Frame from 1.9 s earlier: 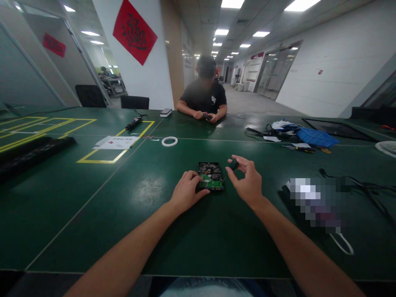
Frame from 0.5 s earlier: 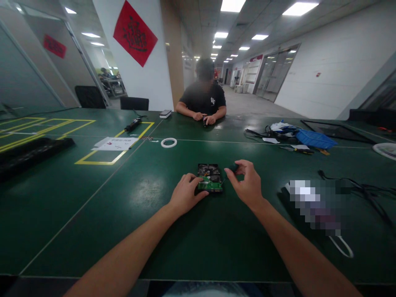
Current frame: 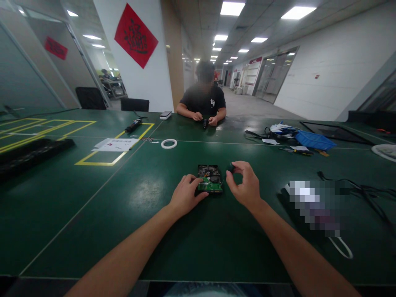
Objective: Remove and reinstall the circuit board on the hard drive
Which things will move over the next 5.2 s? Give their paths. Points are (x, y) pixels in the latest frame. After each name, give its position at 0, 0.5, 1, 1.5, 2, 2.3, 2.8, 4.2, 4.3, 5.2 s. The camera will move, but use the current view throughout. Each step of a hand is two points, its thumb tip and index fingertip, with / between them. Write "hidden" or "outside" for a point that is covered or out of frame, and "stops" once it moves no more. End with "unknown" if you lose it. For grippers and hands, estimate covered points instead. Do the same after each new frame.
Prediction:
black hard drive with green circuit board: (210, 179) (210, 179) (210, 180) (210, 179) (208, 177) (208, 179) (219, 193) stops
screwdriver with dark green handle: (231, 169) (235, 172) (259, 170) (254, 171) (254, 170) (253, 170) (254, 169) (222, 180) stops
left hand: (206, 192)/(204, 180) (209, 192)/(209, 182) (217, 198)/(218, 188) (224, 196)/(214, 186) (210, 192)/(206, 181) (201, 195)/(203, 181) (203, 209)/(212, 191) (207, 210)/(212, 188) stops
right hand: (229, 173)/(233, 164) (226, 170)/(228, 172) (257, 170)/(258, 171) (251, 171)/(253, 169) (252, 171)/(253, 171) (251, 170)/(253, 171) (251, 170)/(254, 172) (219, 180)/(219, 181) stops

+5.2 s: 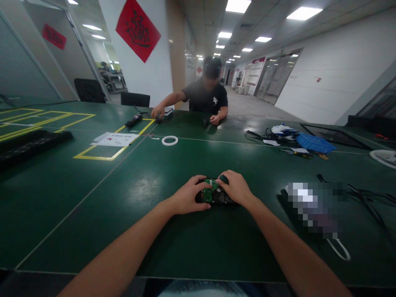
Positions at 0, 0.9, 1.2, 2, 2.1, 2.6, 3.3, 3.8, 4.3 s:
screwdriver with dark green handle: (223, 179) (247, 162) (246, 162) (230, 168) stops
right hand: (219, 178)/(220, 179) (242, 166)/(249, 154) (239, 167)/(252, 154) (225, 173)/(234, 158) (227, 171)/(234, 158) (225, 171)/(229, 160) (224, 170)/(232, 157) stops

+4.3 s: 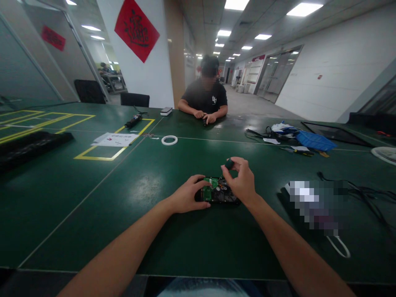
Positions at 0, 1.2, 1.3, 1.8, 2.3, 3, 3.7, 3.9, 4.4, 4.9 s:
black hard drive with green circuit board: (218, 191) (218, 191) (219, 191) (219, 190) (219, 190) (218, 191) (218, 190) (218, 190) (217, 181) (212, 186)
screwdriver with dark green handle: (228, 165) (228, 164) (231, 164) (230, 164) (228, 164) (228, 166) (232, 167) (233, 169) (241, 173) (262, 167)
left hand: (208, 207)/(212, 184) (204, 190)/(212, 184) (204, 190)/(212, 183) (204, 190)/(210, 178) (204, 190)/(210, 178) (210, 212)/(212, 183) (208, 207)/(212, 184) (209, 207)/(212, 184) (195, 177)/(197, 167) (207, 183)/(203, 171)
right hand: (225, 168)/(231, 157) (225, 168)/(231, 157) (226, 167)/(233, 156) (226, 167)/(233, 156) (225, 168)/(232, 156) (224, 169)/(229, 156) (223, 169)/(232, 156) (225, 167)/(229, 162) (237, 175)/(235, 174) (256, 167)/(256, 166)

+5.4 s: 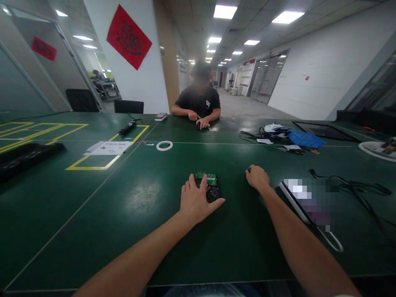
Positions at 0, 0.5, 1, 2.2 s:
screwdriver with dark green handle: (249, 169) (252, 172) (255, 173) (223, 182)
left hand: (223, 199)/(205, 174) (214, 204)/(210, 182) (218, 201)/(208, 178) (215, 200)/(208, 178)
right hand: (246, 170)/(248, 170) (249, 173)/(252, 174) (252, 174)/(254, 176) (219, 182)/(219, 182)

